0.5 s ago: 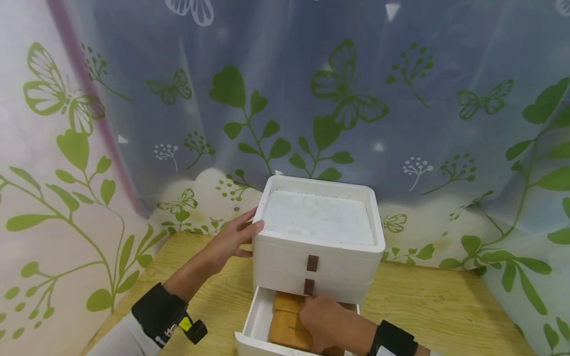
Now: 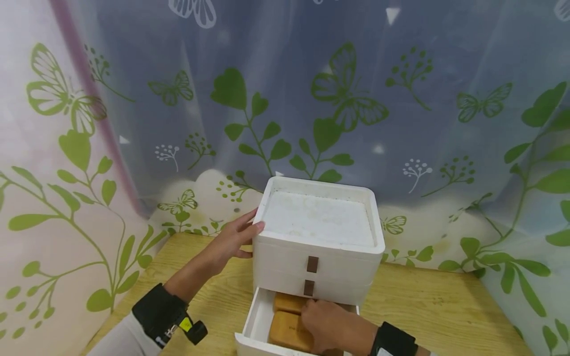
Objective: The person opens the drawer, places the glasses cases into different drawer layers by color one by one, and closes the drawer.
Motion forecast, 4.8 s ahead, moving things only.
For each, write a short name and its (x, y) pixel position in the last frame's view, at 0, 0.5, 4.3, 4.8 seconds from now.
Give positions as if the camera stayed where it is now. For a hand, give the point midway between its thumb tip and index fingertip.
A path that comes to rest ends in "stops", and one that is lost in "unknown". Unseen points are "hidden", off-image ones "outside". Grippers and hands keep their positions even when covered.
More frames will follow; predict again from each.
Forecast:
tan glasses case: hidden (303, 333) (307, 332) (309, 322)
white plastic drawer with brown handle: (297, 351) (297, 351) (297, 351) (301, 340)

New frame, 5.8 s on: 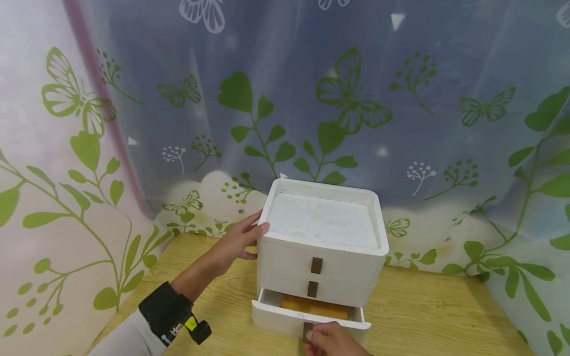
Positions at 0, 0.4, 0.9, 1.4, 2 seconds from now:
white plastic drawer with brown handle: (310, 323) (310, 315) (311, 308) stops
right hand: (306, 334) (306, 325) (306, 317) (306, 314) (306, 312)

